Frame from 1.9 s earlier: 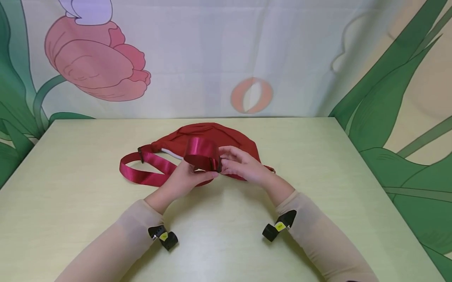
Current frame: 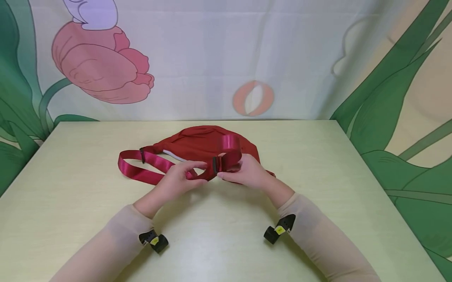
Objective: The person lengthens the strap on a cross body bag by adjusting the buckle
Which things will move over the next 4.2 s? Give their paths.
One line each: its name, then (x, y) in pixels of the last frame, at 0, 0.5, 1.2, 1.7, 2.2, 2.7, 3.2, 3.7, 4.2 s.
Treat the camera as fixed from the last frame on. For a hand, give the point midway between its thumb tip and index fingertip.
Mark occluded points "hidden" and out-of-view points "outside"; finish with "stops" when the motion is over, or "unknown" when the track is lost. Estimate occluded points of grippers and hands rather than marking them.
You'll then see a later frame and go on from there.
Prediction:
left hand: (209, 171) (217, 171) (216, 169) (217, 170) (218, 172) (219, 170) (214, 171) (217, 172) (218, 170)

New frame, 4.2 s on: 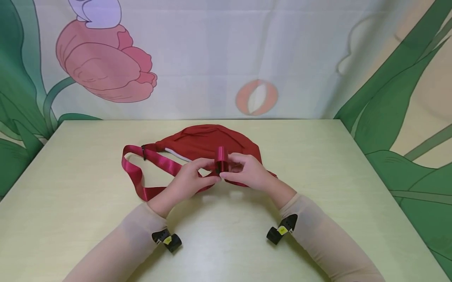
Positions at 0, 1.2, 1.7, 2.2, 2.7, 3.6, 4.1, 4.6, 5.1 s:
left hand: (221, 169) (218, 170) (220, 170) (217, 171) (218, 171) (216, 173) (213, 175) (221, 168) (224, 174)

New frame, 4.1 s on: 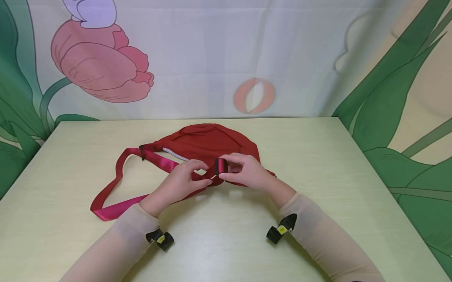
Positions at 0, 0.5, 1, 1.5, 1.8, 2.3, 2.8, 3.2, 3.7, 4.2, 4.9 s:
left hand: (212, 174) (220, 167) (222, 173) (219, 170) (219, 167) (222, 167) (222, 168) (221, 168) (219, 169) (225, 171) (222, 168)
right hand: (220, 167) (218, 166) (216, 165) (221, 166) (229, 166) (223, 164) (227, 164) (227, 161) (232, 165) (229, 162) (234, 161)

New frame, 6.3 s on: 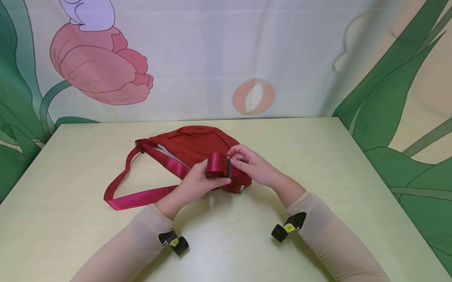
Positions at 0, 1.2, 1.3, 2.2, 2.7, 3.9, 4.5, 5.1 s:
left hand: (229, 169) (229, 169) (229, 169) (225, 168) (227, 169) (219, 178) (224, 175) (225, 173)
right hand: (230, 157) (231, 157) (230, 157) (228, 169) (229, 168) (228, 172) stops

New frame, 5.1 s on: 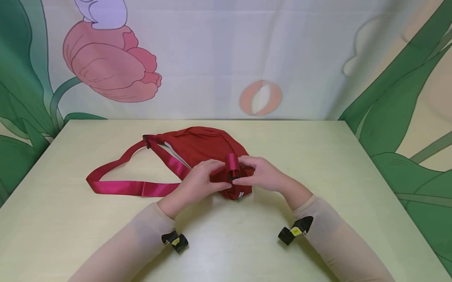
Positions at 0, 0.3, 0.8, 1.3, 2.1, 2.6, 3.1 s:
left hand: (230, 173) (228, 174) (224, 175) (225, 175) (230, 175) (223, 177) (214, 180)

